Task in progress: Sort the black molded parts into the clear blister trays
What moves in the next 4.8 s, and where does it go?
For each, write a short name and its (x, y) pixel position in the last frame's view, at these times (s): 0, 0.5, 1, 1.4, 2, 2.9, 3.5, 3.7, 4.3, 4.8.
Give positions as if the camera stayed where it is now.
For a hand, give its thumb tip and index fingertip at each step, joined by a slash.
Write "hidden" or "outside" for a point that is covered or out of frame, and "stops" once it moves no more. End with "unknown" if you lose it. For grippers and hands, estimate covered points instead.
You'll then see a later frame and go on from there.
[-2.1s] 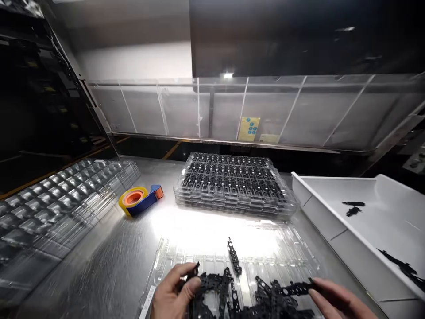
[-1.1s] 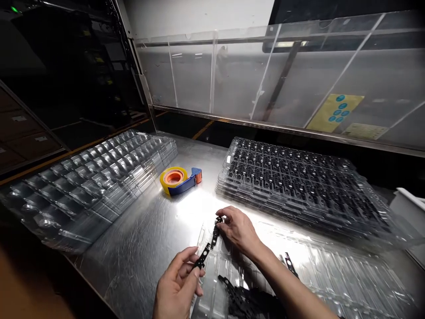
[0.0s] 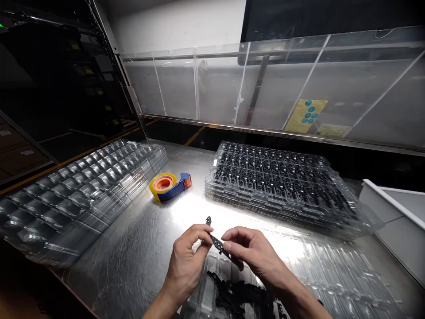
black molded part: (222, 248) (215, 235) stops
black molded part: (276, 265) (276, 265) (274, 260) (254, 250) (224, 247) (224, 243) (223, 239) stops
black molded part: hidden hidden hidden hidden hidden (212, 250) (237, 237) (238, 240) (232, 239) hidden
black molded part: hidden hidden hidden hidden hidden (204, 284) (208, 268) (199, 275) (200, 270) (239, 239)
left hand: (207, 240)/(213, 242) (198, 243)/(207, 237) (213, 237)/(222, 238) (226, 287)/(234, 283) (224, 302)/(227, 301) (214, 259)/(208, 255) (220, 265)/(213, 248) (209, 264)/(201, 252) (200, 269)/(192, 250) (239, 234)/(244, 219)
right hand: (224, 240)/(222, 241) (216, 232)/(216, 236) (276, 264)/(277, 259) (257, 248)/(254, 247) (229, 241)/(223, 244) (225, 243)/(220, 235) (248, 236)/(250, 242) (249, 242)/(247, 246) (236, 245)/(233, 241) (280, 301)/(271, 290)

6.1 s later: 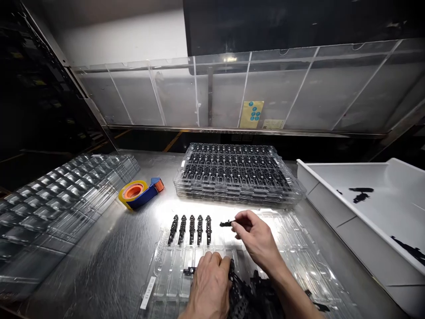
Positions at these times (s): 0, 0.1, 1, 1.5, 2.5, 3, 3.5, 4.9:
black molded part: (230, 224) (223, 220) (210, 227) stops
black molded part: hidden hidden hidden (236, 254) (214, 231) (221, 232) (219, 231) (224, 223)
black molded part: hidden hidden hidden hidden (209, 258) (205, 259) (206, 244) (226, 242)
left hand: (222, 282)/(231, 268) (221, 283)/(230, 268) (215, 276)/(225, 277) (216, 257)/(223, 252) (197, 269)/(205, 263) (195, 269)/(200, 262) (200, 251)/(204, 245) (221, 244)/(223, 241)
right hand: (234, 220)/(234, 221) (231, 219)/(230, 211) (222, 234)/(222, 234) (237, 249)/(231, 249) (225, 224)/(226, 220) (229, 221)/(228, 216) (224, 223)/(224, 224) (229, 228)/(229, 228)

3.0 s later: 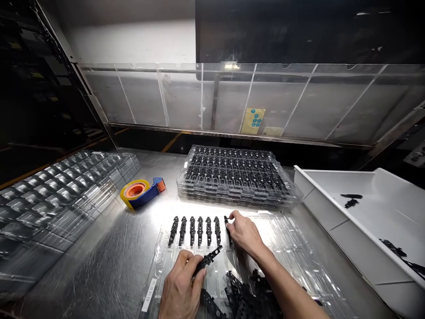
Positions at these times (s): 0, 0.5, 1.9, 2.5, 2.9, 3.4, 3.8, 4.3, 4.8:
black molded part: (228, 231) (224, 230) (218, 225) stops
black molded part: (209, 259) (210, 244) (229, 241) (235, 231) (225, 231) (226, 232) (225, 229) (229, 225) (229, 225)
black molded part: hidden hidden hidden (216, 234) (218, 236) (220, 242) (221, 242) (232, 241) (235, 230)
left hand: (199, 268)/(204, 261) (204, 250)/(208, 245) (224, 243)/(226, 241) (217, 237)/(214, 231) (221, 241)/(216, 236) (222, 246)/(218, 241) (222, 248)/(218, 242) (230, 246)/(230, 238) (215, 236)/(220, 227)
right hand: (231, 222)/(230, 218) (226, 224)/(226, 225) (234, 227)/(232, 228) (236, 232)/(239, 239) (228, 242)/(224, 238) (227, 232)/(223, 233) (226, 234)/(221, 237) (236, 232)/(230, 226) (231, 224)/(227, 219)

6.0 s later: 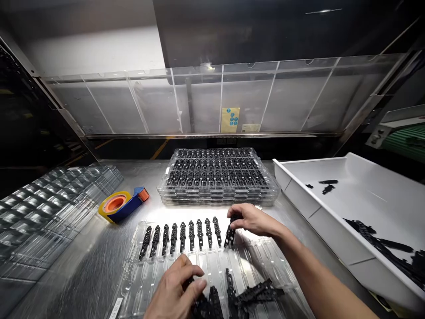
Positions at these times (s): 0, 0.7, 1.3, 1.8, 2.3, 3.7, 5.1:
black molded part: (189, 285) (227, 255) (227, 230) stops
black molded part: (230, 232) (233, 242) (249, 226) (236, 230) stops
black molded part: hidden hidden (230, 256) (227, 265) (227, 239) (245, 228) hidden
black molded part: hidden hidden hidden hidden hidden (223, 245) (251, 223)
left hand: (203, 273)/(206, 280) (229, 243)/(225, 257) (226, 223)/(227, 236) (225, 230)/(225, 233) (225, 214)/(225, 223) (223, 242)/(221, 242) (253, 236)/(251, 230)
right hand: (230, 226)/(229, 220) (231, 238)/(228, 225) (246, 223)/(248, 228) (238, 227)/(235, 217) (236, 240)/(231, 242) (243, 220)/(241, 214) (259, 227)/(254, 216)

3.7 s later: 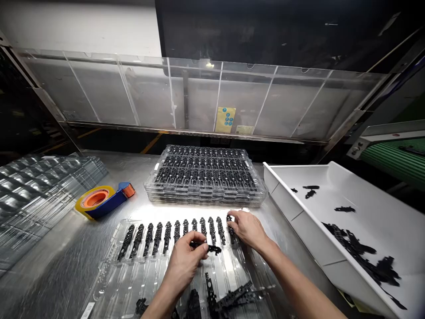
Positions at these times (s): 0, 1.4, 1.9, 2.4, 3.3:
black molded part: (207, 247) (237, 225) (238, 228) stops
black molded part: hidden hidden hidden (232, 283) (215, 274)
left hand: (208, 244)/(206, 243) (237, 237)/(237, 231) unknown
right hand: (229, 221)/(227, 216) (244, 229)/(240, 218) unknown

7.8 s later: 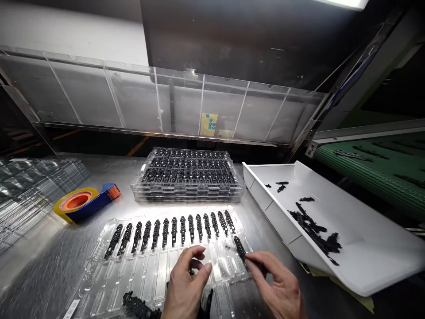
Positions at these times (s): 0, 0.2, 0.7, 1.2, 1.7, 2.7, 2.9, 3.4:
black molded part: hidden (183, 284) (207, 268) (210, 279) (227, 259) (222, 251) stops
black molded part: hidden hidden hidden hidden hidden (225, 264) (217, 257) (215, 253)
black molded part: hidden hidden hidden hidden hidden (198, 317) (195, 314) (200, 258)
left hand: (208, 262)/(204, 251) (188, 266)/(188, 244) (214, 260)/(208, 258) (212, 272)/(208, 272) (201, 307)/(202, 298) (190, 300)/(201, 296) (195, 297)/(198, 304) (197, 268)/(197, 245)
right hand: (248, 263)/(244, 259) (247, 260)/(240, 256) (227, 289)/(222, 271) (223, 284)/(216, 266) (224, 244)/(219, 246) (233, 271)/(232, 268) (225, 265)/(225, 267) (222, 269)/(217, 270)

